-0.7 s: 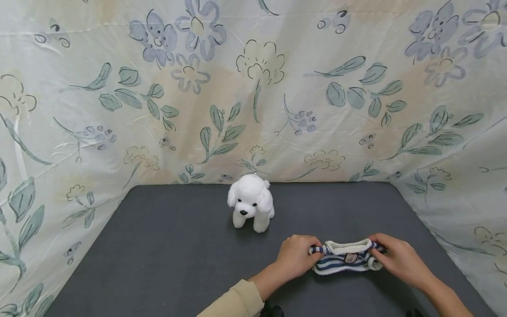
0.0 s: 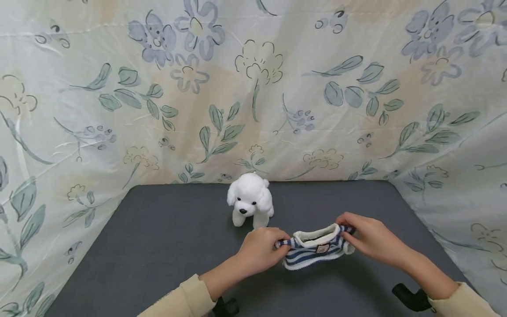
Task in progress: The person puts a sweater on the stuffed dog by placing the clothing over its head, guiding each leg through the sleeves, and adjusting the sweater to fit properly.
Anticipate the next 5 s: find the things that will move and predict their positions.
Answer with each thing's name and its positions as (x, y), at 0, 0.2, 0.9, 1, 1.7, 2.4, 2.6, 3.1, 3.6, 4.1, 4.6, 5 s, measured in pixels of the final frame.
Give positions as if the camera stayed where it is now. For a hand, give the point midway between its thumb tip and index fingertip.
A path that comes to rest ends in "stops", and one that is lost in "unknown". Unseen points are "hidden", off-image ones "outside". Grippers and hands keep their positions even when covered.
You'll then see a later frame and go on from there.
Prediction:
blue and white striped sweater: (316, 248) (306, 242) (276, 203) (271, 192) (255, 170) (251, 174) (251, 174) (248, 174) (247, 175) (248, 174) (248, 180) (248, 185)
left hand: (292, 245) (281, 239) (247, 201) (242, 187) (229, 158) (228, 170) (228, 170) (227, 171) (229, 169) (246, 183) (242, 190) (242, 198)
right hand: (341, 232) (331, 226) (308, 190) (304, 180) (285, 159) (276, 170) (275, 171) (269, 177) (262, 187) (264, 188) (262, 196) (260, 203)

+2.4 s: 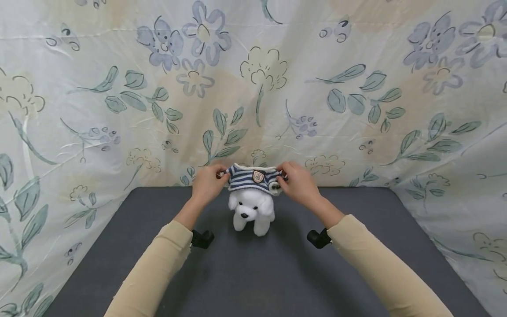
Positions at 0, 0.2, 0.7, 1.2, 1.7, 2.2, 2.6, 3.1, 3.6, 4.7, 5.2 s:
blue and white striped sweater: (253, 178) (253, 178) (250, 178) (250, 178) (251, 178) (250, 183) (251, 189) (255, 195) (251, 202) (253, 216) (253, 212)
left hand: (230, 173) (231, 174) (230, 174) (232, 173) (248, 186) (245, 194) (244, 201) (245, 202) (238, 214) (242, 227) (243, 223)
right hand: (279, 175) (278, 175) (271, 181) (265, 191) (266, 192) (264, 200) (262, 207) (259, 217) (255, 224) (262, 228) (263, 224)

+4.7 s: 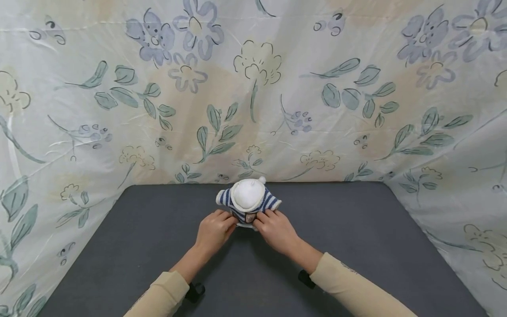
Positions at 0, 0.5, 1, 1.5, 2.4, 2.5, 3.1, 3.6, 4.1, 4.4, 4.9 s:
blue and white striped sweater: (249, 213) (248, 209) (249, 208) (249, 208) (250, 214) (250, 214) (252, 215) (252, 215) (252, 217) (255, 216) (260, 217)
left hand: (237, 224) (238, 220) (239, 200) (248, 185) (250, 191) (249, 191) (248, 191) (248, 192) (249, 192) (251, 191) (256, 191)
right hand: (258, 225) (259, 221) (260, 200) (255, 186) (258, 192) (259, 192) (260, 191) (259, 191) (261, 194) (263, 191) (267, 192)

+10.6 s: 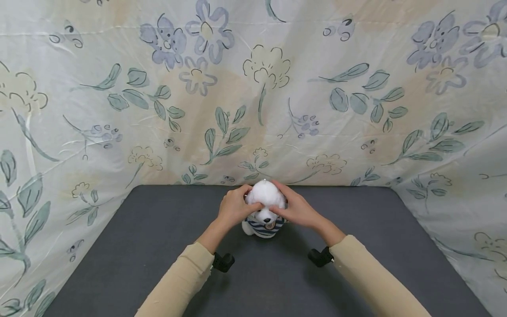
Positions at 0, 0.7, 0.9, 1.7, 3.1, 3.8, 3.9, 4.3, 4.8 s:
white stuffed dog: (265, 209) (264, 209) (264, 209) (263, 209) (264, 209) (269, 223) (270, 228) (272, 242) (270, 240)
left hand: (260, 199) (257, 201) (253, 205) (249, 206) (255, 207) (261, 221) (260, 225) (262, 229) (258, 224)
right hand: (272, 194) (271, 194) (271, 194) (270, 194) (274, 204) (278, 215) (279, 218) (281, 226) (282, 220)

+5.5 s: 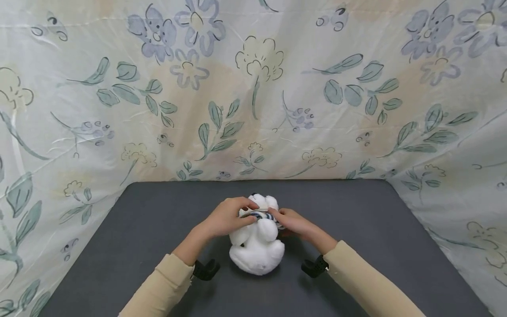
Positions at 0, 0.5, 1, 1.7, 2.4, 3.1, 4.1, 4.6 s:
blue and white striped sweater: (263, 216) (265, 212) (261, 206) (261, 205) (256, 212) (260, 213) (263, 215) (265, 218)
left hand: (258, 214) (259, 210) (259, 202) (257, 210) (255, 221) (269, 215) (268, 219) (269, 222)
right hand: (273, 215) (277, 209) (268, 212) (271, 206) (273, 206) (266, 215) (269, 217) (268, 229)

